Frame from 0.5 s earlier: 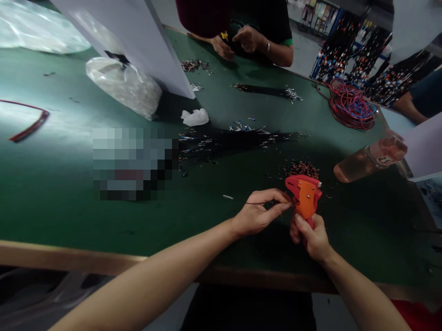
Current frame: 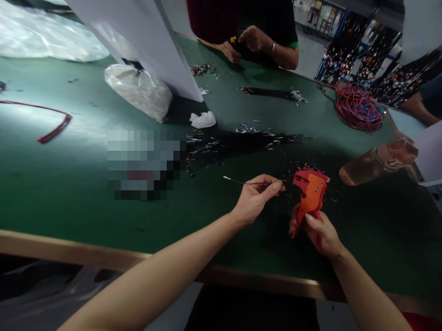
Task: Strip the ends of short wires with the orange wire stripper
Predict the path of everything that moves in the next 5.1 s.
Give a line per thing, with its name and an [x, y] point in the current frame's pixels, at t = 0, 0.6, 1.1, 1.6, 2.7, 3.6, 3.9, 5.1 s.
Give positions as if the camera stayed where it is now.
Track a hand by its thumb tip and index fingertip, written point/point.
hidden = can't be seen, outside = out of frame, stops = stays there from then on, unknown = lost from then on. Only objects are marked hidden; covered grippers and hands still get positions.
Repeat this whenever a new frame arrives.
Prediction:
orange and red wire stripper: [311, 200] [303, 208] [301, 212] stops
short black wire with metal terminal: [254, 183] [260, 178] [262, 178] [263, 172] [258, 170] stops
left hand: [284, 184]/[280, 188] [280, 180]/[275, 187] [283, 183]/[276, 190] [280, 177]/[275, 184] [278, 173]/[273, 180] [279, 175]/[274, 183] [282, 178]/[275, 184] [279, 175]/[274, 182]
right hand: [306, 215]/[295, 214] [300, 231]/[285, 220] [294, 232]/[287, 230] [292, 228]/[294, 237] [299, 229]/[285, 220] [292, 228]/[289, 229] [290, 224]/[297, 234] [292, 229]/[286, 227]

